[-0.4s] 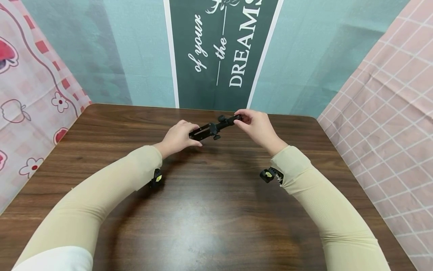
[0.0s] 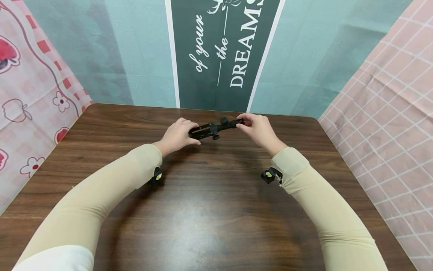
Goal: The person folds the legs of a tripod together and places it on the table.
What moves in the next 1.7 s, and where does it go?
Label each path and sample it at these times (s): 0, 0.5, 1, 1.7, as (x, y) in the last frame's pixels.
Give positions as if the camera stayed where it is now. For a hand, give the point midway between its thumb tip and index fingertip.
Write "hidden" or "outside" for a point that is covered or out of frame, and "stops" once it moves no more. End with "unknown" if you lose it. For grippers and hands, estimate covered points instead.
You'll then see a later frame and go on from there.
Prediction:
right hand: (241, 122) (242, 125) (242, 130) (240, 135)

